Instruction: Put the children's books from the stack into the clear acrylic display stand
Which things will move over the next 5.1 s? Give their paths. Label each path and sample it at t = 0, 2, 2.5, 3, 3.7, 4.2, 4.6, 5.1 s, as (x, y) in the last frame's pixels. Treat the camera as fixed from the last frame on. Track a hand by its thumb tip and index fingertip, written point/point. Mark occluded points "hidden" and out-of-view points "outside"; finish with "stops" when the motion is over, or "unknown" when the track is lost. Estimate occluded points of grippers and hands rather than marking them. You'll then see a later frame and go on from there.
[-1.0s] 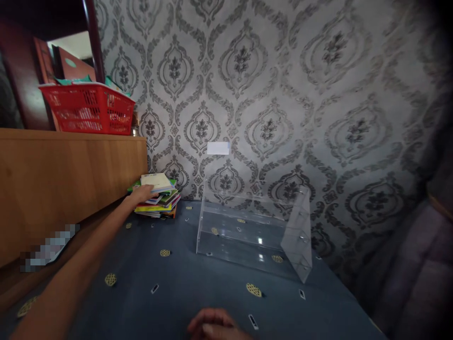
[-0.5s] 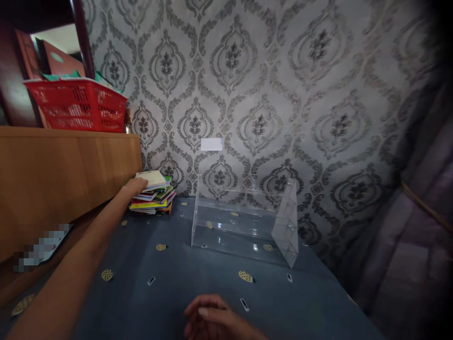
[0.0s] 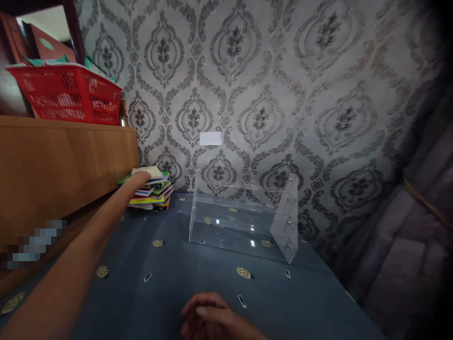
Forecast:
cream and green children's book: (147, 173) (147, 180) (147, 180) (149, 180) (150, 242) (147, 244) (146, 260) (158, 317)
left hand: (153, 181)/(151, 179) (144, 190)/(148, 183) (144, 193)/(148, 183) (151, 190)/(150, 187) (154, 223)/(152, 218) (155, 224)/(152, 218) (160, 236)/(160, 227) (187, 277)/(191, 261)

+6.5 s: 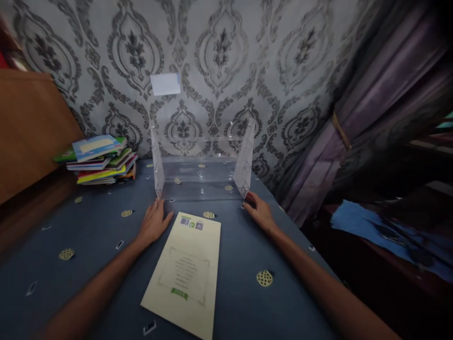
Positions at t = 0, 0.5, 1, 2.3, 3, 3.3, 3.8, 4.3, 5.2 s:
cream and green children's book: (187, 266) (187, 266) (184, 268) (211, 256) stops
left hand: (169, 210)/(164, 200) (170, 211)/(168, 204) (172, 215)/(175, 209) (193, 204)/(197, 205) (192, 208)/(198, 211) (184, 205)/(190, 208) (189, 208)/(191, 212) (192, 212)/(201, 211) (234, 247)/(234, 230)
right hand: (242, 203)/(240, 190) (242, 203)/(241, 192) (220, 231)/(218, 231) (225, 219)/(219, 218) (220, 221)/(210, 215) (221, 219)/(213, 215) (222, 219)/(214, 216) (228, 209)/(220, 206) (228, 205)/(221, 204)

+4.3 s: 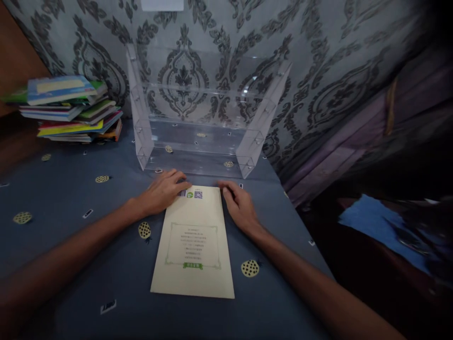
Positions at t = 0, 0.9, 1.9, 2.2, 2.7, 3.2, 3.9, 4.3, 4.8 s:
cream and green children's book: (193, 236) (193, 234) (189, 209) (189, 206) (187, 205) (187, 209) (187, 213) (186, 213) (187, 208)
left hand: (179, 187)/(191, 187) (222, 233)/(226, 214) (214, 260)/(226, 229) (213, 257)/(227, 234) (207, 256)/(221, 247) (187, 270)/(202, 259) (142, 270)/(158, 260) (158, 230)/(169, 216) (170, 189)/(176, 182)
right hand: (224, 188)/(215, 184) (224, 184)/(216, 182) (223, 186)/(214, 185) (222, 188)/(212, 188) (224, 208)/(214, 204) (226, 251)/(214, 242) (224, 259)/(213, 253) (223, 261)/(211, 256) (220, 230)/(211, 229)

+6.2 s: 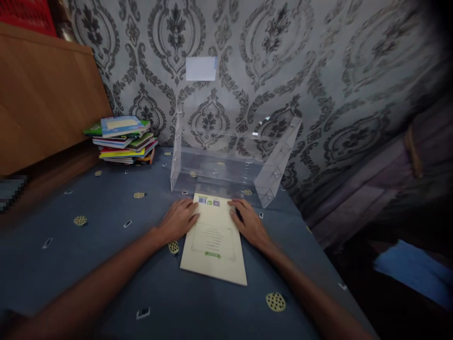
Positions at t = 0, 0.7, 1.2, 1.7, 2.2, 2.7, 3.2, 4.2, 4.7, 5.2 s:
cream and green children's book: (214, 235) (212, 237) (202, 240) (199, 247) (197, 227) (197, 220) (196, 222) (197, 222) (199, 233) (192, 244)
left hand: (196, 213)/(199, 209) (201, 213)/(204, 209) (210, 209)/(215, 206) (237, 269)/(230, 221) (216, 252)/(231, 227) (221, 246)/(234, 228) (214, 248)/(233, 245) (181, 214)/(182, 200) (187, 222)/(185, 208) (181, 217)/(188, 212)
right hand: (232, 211)/(225, 204) (234, 212)/(230, 204) (247, 220)/(239, 216) (244, 223)/(236, 219) (241, 226)/(230, 221) (240, 226)/(230, 220) (238, 229)/(229, 224) (229, 235)/(224, 225) (216, 255)/(215, 226) (217, 266)/(212, 229)

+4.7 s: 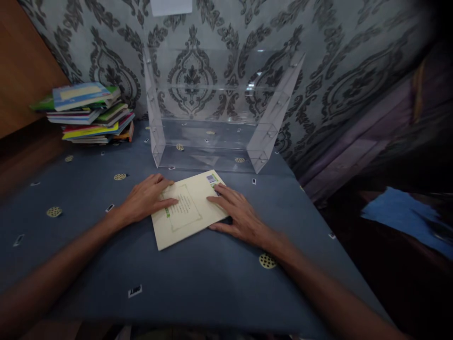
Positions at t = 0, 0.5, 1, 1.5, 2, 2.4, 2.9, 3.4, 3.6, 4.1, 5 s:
cream and green children's book: (190, 207) (182, 219) (181, 203) (190, 192) (183, 203) stops
left hand: (176, 198)/(173, 184) (167, 193)/(175, 187) (162, 183)/(170, 177) (170, 169)/(176, 173) (186, 177)/(187, 183) (189, 177)/(194, 178) (206, 196)/(214, 190) (215, 218)/(228, 214) (213, 219)/(226, 215) (180, 188)/(189, 183) (151, 194)/(159, 185)
right hand: (209, 225)/(206, 198) (211, 236)/(203, 202) (228, 205)/(218, 190) (204, 225)/(191, 218) (229, 190)/(224, 187) (227, 197)/(220, 196) (230, 197)/(219, 194) (229, 198)/(220, 192) (226, 202)/(219, 193) (225, 202)/(219, 196) (217, 208)/(210, 205)

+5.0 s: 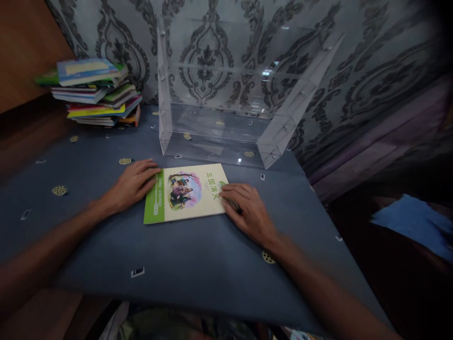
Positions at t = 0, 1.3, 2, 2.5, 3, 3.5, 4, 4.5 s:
cream and green children's book: (188, 192) (190, 191) (207, 199) (208, 195) stops
left hand: (157, 181)/(164, 173) (154, 175)/(158, 173) (179, 240)/(176, 232) (187, 235)/(180, 225) (196, 178)/(197, 170) (221, 170)/(227, 167) (221, 194)/(238, 198) (206, 230)/(236, 241)
right hand: (223, 200)/(217, 197) (148, 227)/(144, 224) (220, 256)/(229, 260) (224, 245)/(230, 249) (241, 175)/(232, 182) (250, 165)/(239, 168) stops

